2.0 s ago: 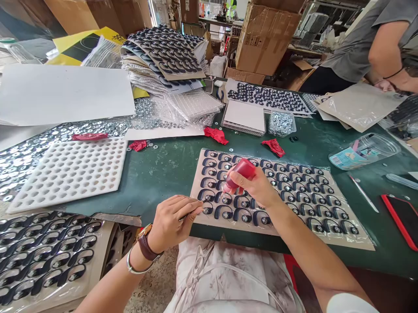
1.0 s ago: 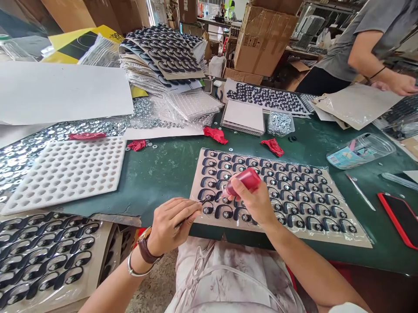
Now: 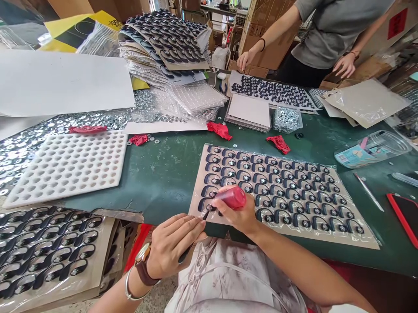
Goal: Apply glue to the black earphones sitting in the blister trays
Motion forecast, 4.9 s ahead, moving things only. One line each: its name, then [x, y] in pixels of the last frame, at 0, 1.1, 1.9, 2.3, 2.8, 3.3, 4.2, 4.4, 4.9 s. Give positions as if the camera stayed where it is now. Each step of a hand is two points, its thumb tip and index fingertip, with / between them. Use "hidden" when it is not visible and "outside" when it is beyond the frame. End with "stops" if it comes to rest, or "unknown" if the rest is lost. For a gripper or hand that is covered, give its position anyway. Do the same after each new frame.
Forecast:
red glue bottle: [231, 198] [237, 199] [236, 199] [233, 199] [239, 201] [277, 133] [243, 138] [243, 139] [247, 138]
black tweezers: [194, 236] [194, 232] [188, 216] [185, 206] [187, 203] [221, 174] [227, 159] [228, 158] [229, 155]
left hand: [199, 234]/[207, 226] [199, 229]/[207, 225] [194, 213]/[201, 213] [195, 205]/[200, 207] [196, 202]/[200, 206] [224, 173]/[233, 164] [230, 165]/[235, 158] [230, 163]/[234, 159] [232, 157]/[235, 155]
right hand: [216, 203]/[219, 196] [220, 201]/[224, 199] [218, 203]/[222, 201] [216, 204]/[221, 202] [221, 205]/[226, 199] [272, 123]/[264, 139] [234, 141]/[235, 139] [233, 142]/[236, 139] [236, 140]/[238, 140]

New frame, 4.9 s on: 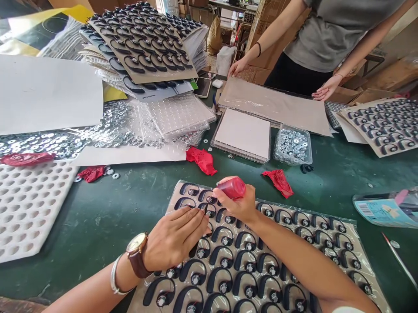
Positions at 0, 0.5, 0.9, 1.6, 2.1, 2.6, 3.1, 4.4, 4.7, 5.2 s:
red glue bottle: [232, 189] [232, 189] [232, 191] [230, 192] [226, 199] [238, 194] [228, 207] [232, 210] [231, 213] [228, 213]
black tweezers: [201, 223] [199, 222] [197, 224] [189, 218] [184, 203] [195, 238] [196, 249] [193, 245] [189, 239] [183, 222]
left hand: [202, 232]/[210, 221] [201, 230]/[210, 219] [197, 225]/[209, 217] [197, 217]/[205, 212] [193, 203]/[198, 202] [198, 245]/[206, 236] [200, 250]/[210, 240] [196, 245]/[208, 237] [197, 238]/[206, 234] [192, 224]/[198, 224]
right hand: [216, 192]/[220, 189] [217, 191]/[221, 190] [217, 192]/[221, 192] [215, 194]/[220, 193] [209, 206]/[216, 194] [223, 196]/[226, 195] [212, 213]/[218, 203] [216, 212]/[221, 211] [214, 214]/[220, 212] [211, 219]/[217, 210]

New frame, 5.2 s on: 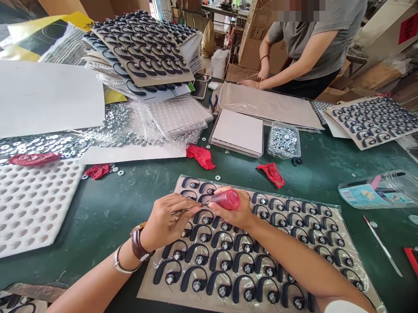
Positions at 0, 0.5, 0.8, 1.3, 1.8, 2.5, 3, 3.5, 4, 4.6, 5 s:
red glue bottle: [226, 200] [231, 192] [230, 207] [224, 209] [228, 213] [229, 213] [226, 215] [225, 217] [231, 217] [225, 237] [228, 237]
black tweezers: [187, 209] [189, 216] [193, 249] [192, 255] [192, 253] [189, 253] [184, 248] [182, 229] [179, 229] [185, 291] [185, 288]
left hand: [195, 210]/[200, 209] [196, 219]/[201, 216] [194, 261]/[203, 249] [199, 262]/[205, 250] [196, 260]/[204, 248] [192, 255]/[205, 245] [193, 245]/[201, 242] [190, 230]/[196, 228] [190, 234]/[194, 232] [192, 290]/[202, 276] [193, 289]/[201, 275]
right hand: [211, 205]/[216, 197] [214, 204]/[218, 200] [216, 207]/[217, 207] [210, 215]/[213, 210] [214, 215]/[218, 213] [214, 217]/[219, 218] [211, 219]/[216, 218] [210, 223]/[215, 219] [211, 231]/[217, 219] [208, 242]/[213, 236] [211, 241]/[216, 236]

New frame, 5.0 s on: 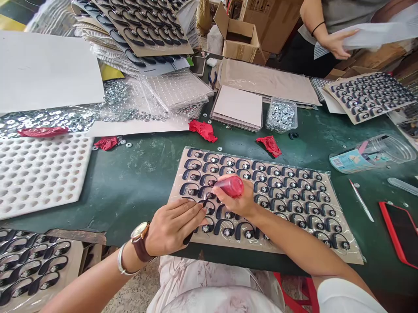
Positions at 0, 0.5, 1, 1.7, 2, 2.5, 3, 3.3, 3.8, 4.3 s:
red glue bottle: [229, 187] [231, 186] [231, 189] [228, 191] [228, 191] [233, 183] [231, 202] [227, 207] [232, 208] [232, 208]
black tweezers: [195, 223] [196, 221] [195, 219] [187, 202] [184, 196] [183, 197] [189, 248] stops
left hand: [202, 224]/[208, 214] [201, 223]/[208, 214] [201, 220]/[209, 213] [195, 203]/[201, 202] [194, 198]/[199, 197] [194, 201]/[198, 199] [199, 247]/[205, 239] [200, 246]/[206, 239] [200, 244]/[206, 237] [197, 243]/[206, 236]
right hand: [215, 190]/[219, 187] [215, 190]/[221, 188] [216, 192]/[221, 191] [212, 197]/[217, 191] [212, 197]/[217, 190] [218, 195]/[220, 190] [214, 209]/[218, 201] [210, 213]/[215, 205] [215, 210]/[220, 205] [215, 210]/[219, 205]

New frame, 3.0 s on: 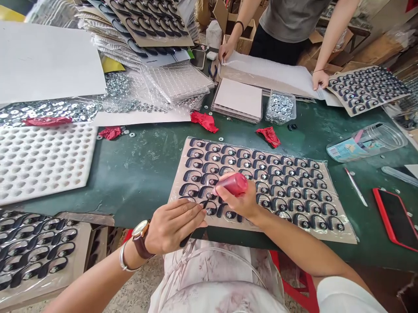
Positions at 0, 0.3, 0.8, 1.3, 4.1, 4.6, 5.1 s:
red glue bottle: [233, 184] [229, 189] [233, 189] [233, 189] [274, 159] [279, 156] [234, 114]
right hand: [217, 190]/[220, 183] [212, 194]/[217, 187] [217, 191]/[222, 187] [217, 191]/[221, 187] [283, 145]/[264, 159] [286, 142]/[265, 156] [224, 110]/[223, 116]

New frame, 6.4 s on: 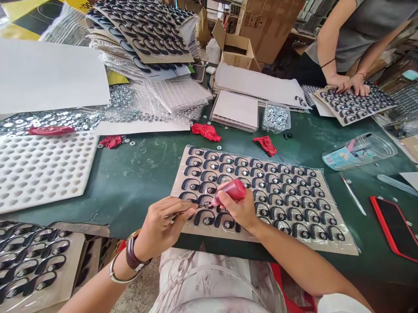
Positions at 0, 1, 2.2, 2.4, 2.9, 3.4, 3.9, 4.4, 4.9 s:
red glue bottle: [230, 193] [227, 202] [231, 212] [229, 213] [232, 216] [233, 217] [234, 218] stops
black tweezers: [183, 212] [183, 200] [191, 254] [190, 254] [190, 253] [188, 253] [187, 250] [187, 249] [185, 243]
left hand: [191, 211]/[199, 210] [191, 201]/[195, 200] [198, 258]/[205, 247] [196, 257]/[205, 247] [196, 254]/[205, 246] [195, 253]/[206, 245] [193, 249]/[203, 244] [193, 248]/[203, 243] [191, 242]/[202, 239]
right hand: [219, 193]/[217, 195] [211, 209]/[215, 199] [216, 217]/[218, 207] [213, 219]/[216, 208] [214, 220]/[217, 213] [217, 219]/[220, 212] [218, 220]/[221, 213] [219, 220]/[221, 215] [217, 224]/[221, 216]

